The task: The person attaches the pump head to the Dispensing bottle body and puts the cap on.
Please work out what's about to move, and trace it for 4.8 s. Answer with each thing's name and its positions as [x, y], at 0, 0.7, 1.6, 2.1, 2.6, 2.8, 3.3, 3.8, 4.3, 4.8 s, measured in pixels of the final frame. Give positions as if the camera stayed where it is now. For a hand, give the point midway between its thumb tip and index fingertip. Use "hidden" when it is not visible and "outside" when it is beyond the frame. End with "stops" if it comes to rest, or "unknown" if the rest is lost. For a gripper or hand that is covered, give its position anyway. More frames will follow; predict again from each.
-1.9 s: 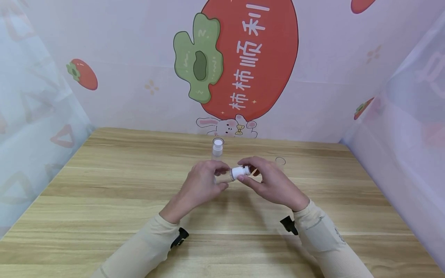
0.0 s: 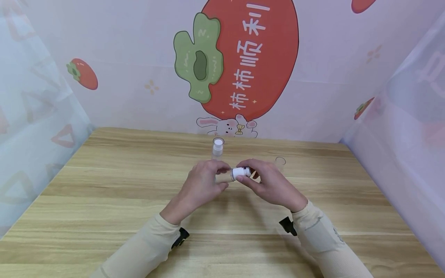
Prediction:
right hand: [233, 177] [233, 177] [234, 175] [234, 175] [234, 176] [234, 176] [234, 176] [234, 175] [238, 173] [251, 166]

